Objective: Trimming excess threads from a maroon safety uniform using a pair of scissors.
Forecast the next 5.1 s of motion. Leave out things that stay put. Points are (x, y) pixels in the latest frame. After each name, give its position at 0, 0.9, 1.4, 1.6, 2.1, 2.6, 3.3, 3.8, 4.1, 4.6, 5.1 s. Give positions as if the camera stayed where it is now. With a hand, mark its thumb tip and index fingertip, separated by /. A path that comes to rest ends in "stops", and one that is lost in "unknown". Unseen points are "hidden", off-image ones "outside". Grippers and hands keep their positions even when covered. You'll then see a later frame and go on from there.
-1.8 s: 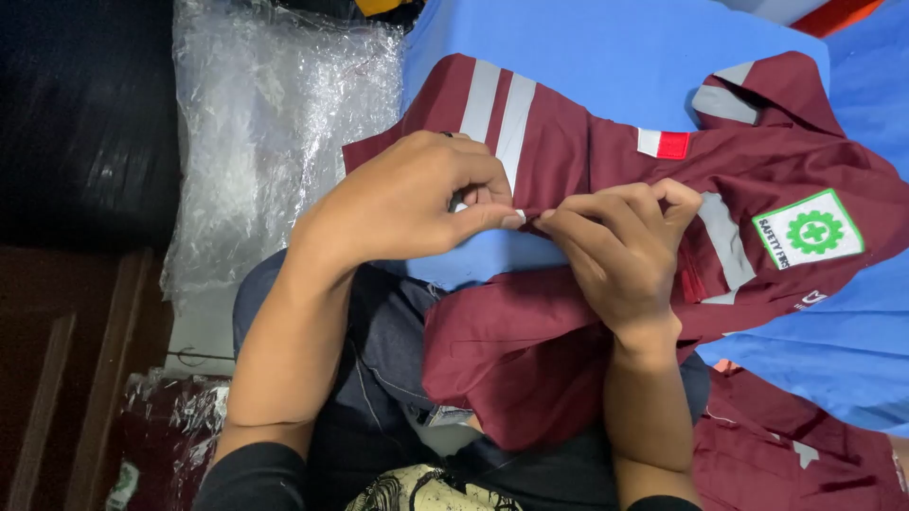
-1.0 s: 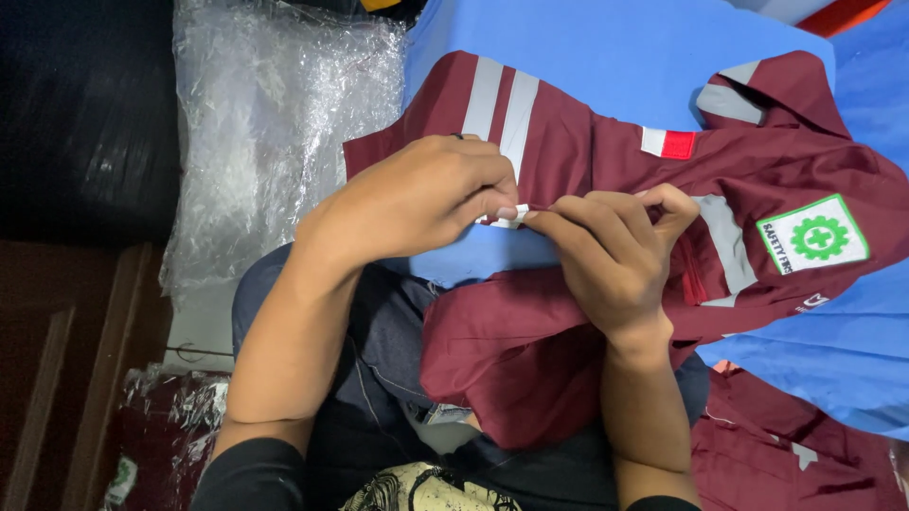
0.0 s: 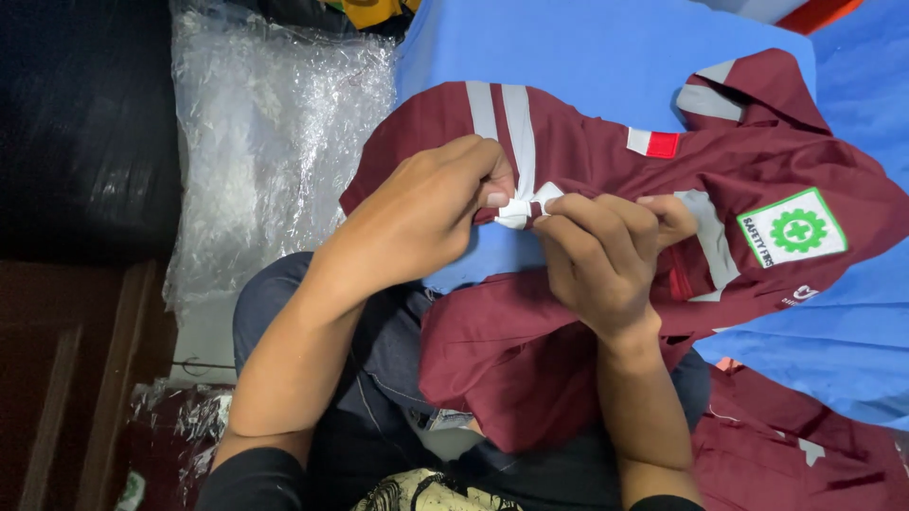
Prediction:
left hand: (467, 197)/(493, 206) (532, 190)/(530, 206) (529, 219)/(506, 219) (521, 207)/(508, 223) (529, 202)/(524, 218) (533, 187)/(535, 197) (524, 226)/(534, 233) (532, 211)/(539, 226) (533, 189)/(541, 202) (532, 185)/(538, 201) (513, 150)/(518, 167)
right hand: (559, 208)/(542, 224) (569, 208)/(538, 219) (574, 200)/(557, 218) (575, 198)/(558, 216) (579, 201)/(548, 222) (583, 208)/(544, 218) (582, 201)/(557, 214) (590, 200)/(571, 209) (557, 242)/(558, 220) (565, 224)/(567, 230) (537, 263)/(561, 288)

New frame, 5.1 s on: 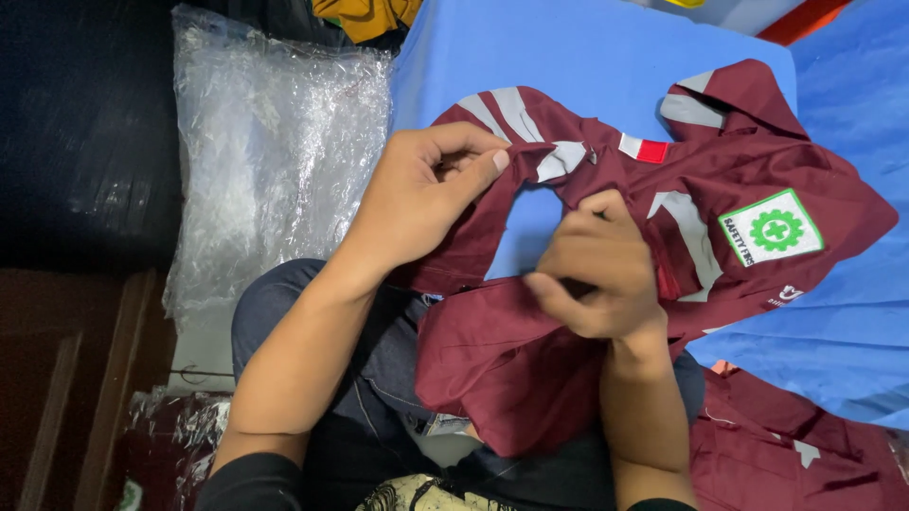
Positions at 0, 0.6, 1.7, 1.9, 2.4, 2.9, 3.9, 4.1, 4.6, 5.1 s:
maroon safety uniform shirt: (638, 185) (637, 187) (631, 192) (631, 192) (623, 205) (623, 204) (611, 250) (591, 266) (581, 265) (574, 264)
left hand: (504, 155)/(509, 171) (505, 149)/(515, 153) (467, 108)/(479, 115) (466, 105)/(478, 112) (466, 106)/(478, 110) (474, 111)/(483, 124) (477, 256)/(469, 225) (482, 243)/(475, 216) (495, 209)/(478, 198) (500, 208)/(485, 196)
right hand: (528, 264)/(552, 288) (508, 225)/(512, 225) (478, 235)/(505, 243) (499, 240)/(510, 252) (476, 261)/(498, 233) (497, 260)/(506, 256) (709, 128)/(789, 86) (636, 217)/(652, 225) (663, 170)/(656, 191) (696, 140)/(721, 161)

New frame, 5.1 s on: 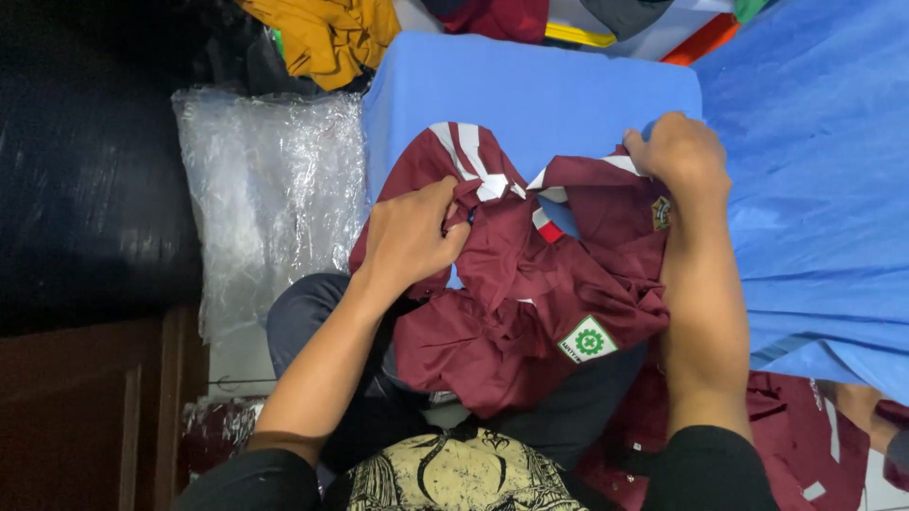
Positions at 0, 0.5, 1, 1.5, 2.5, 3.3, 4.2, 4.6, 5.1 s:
maroon safety uniform shirt: (523, 270) (523, 274) (527, 267) (533, 246) (506, 271) (512, 252) (520, 247) (519, 246) (524, 261)
black-handled scissors: hidden (640, 84) (544, 199) (563, 177) (544, 193) (556, 207) (470, 314) (482, 305) (490, 320)
left hand: (460, 229)/(446, 220) (453, 222)/(440, 218) (458, 245)/(457, 217) (454, 234)/(472, 188) (434, 222)/(441, 217) (453, 228)/(445, 227) (432, 214)/(457, 205) (453, 215)/(436, 216) (460, 251)/(460, 253)
right hand: (634, 136)/(658, 151) (694, 30)/(684, 46) (552, 193)/(549, 189) (565, 191)/(568, 177) (545, 217)/(560, 226) (552, 229)/(569, 233) (467, 342)/(460, 357) (483, 331)/(470, 347) (504, 354)/(485, 370)

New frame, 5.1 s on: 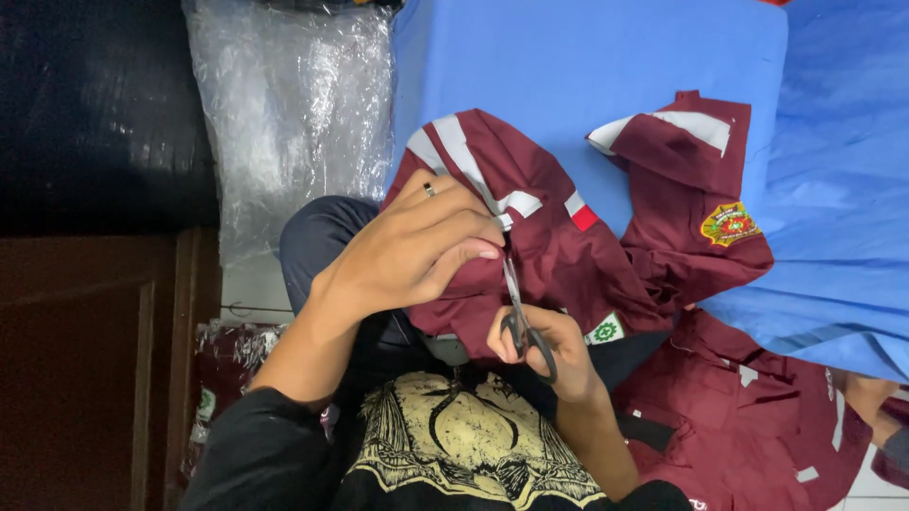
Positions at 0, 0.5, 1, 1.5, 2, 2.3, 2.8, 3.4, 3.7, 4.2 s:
black-handled scissors: (517, 312) (515, 329) (513, 324) (510, 329) (510, 327) (508, 326) (509, 325) (533, 352) (516, 346) (506, 336)
left hand: (499, 244)/(497, 244) (490, 247)/(494, 253) (487, 252)/(494, 261) (480, 252)/(489, 264) stops
right hand: (531, 354)/(504, 361) (530, 375)/(505, 374) (529, 373)/(502, 371) (527, 378)/(501, 375) (526, 375)/(498, 372) (527, 373)/(501, 373) (525, 370)/(498, 368) (540, 398)/(506, 373) (534, 392)/(502, 370) (524, 384)/(496, 377)

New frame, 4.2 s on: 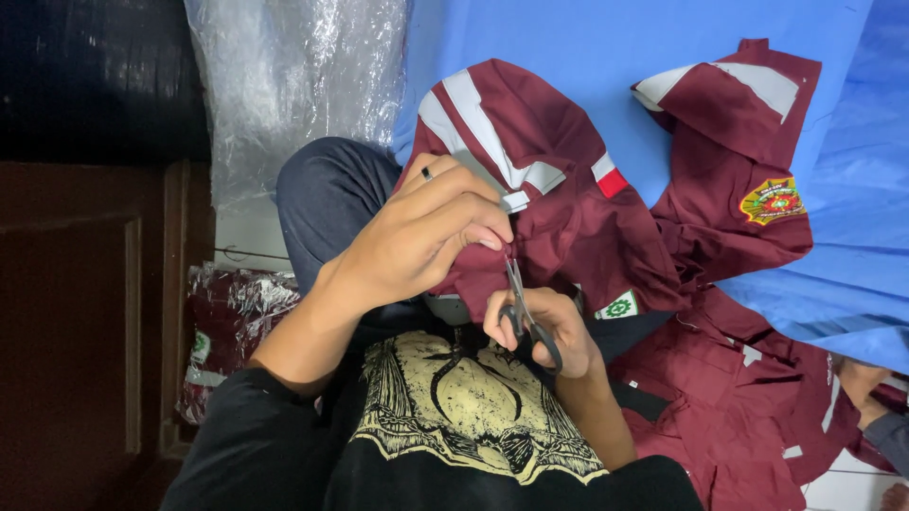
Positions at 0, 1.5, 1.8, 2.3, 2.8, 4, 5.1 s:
maroon safety uniform shirt: (589, 234) (585, 234) (589, 224) (581, 202) (578, 201) (575, 213) (563, 232)
black-handled scissors: (520, 307) (529, 313) (548, 269) (542, 259) (541, 252) (559, 264) (580, 43)
left hand: (502, 221)/(510, 235) (502, 221)/(506, 228) (496, 208)/(500, 218) (493, 211)/(495, 222) (500, 217)/(492, 228) (494, 220)/(490, 232) (439, 169)/(454, 173)
right hand: (538, 358)/(505, 347) (530, 367)/(505, 342) (522, 294)/(541, 271) (547, 284)/(572, 262) (550, 275)/(575, 256) (571, 273)/(590, 251) (594, 88)/(603, 78)

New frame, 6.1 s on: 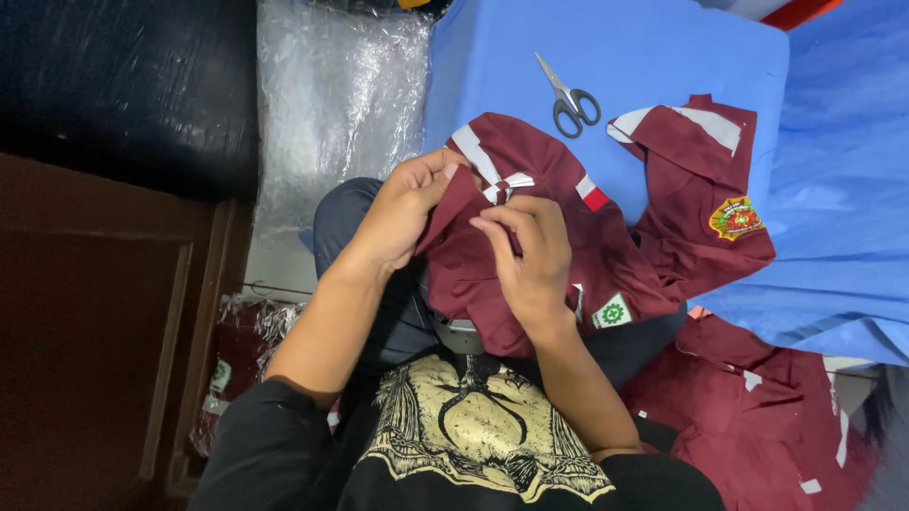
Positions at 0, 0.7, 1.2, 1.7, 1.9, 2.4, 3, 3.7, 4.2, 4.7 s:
left hand: (462, 160)/(477, 178) (492, 226)/(498, 228) (475, 275)/(476, 264) (475, 272)/(477, 270) (480, 271)/(482, 264) (486, 268)/(498, 265) (469, 281)/(479, 287) (514, 299)/(480, 295) (513, 298)/(486, 283) (480, 317)/(502, 310)
right hand: (475, 215)/(488, 211) (480, 261)/(496, 256) (483, 270)/(474, 259) (513, 265)/(511, 265) (532, 264)/(531, 263) (511, 282)/(505, 280) (508, 280)/(512, 285) (524, 283)/(521, 292) (513, 273)/(505, 286) (508, 328)/(538, 332)

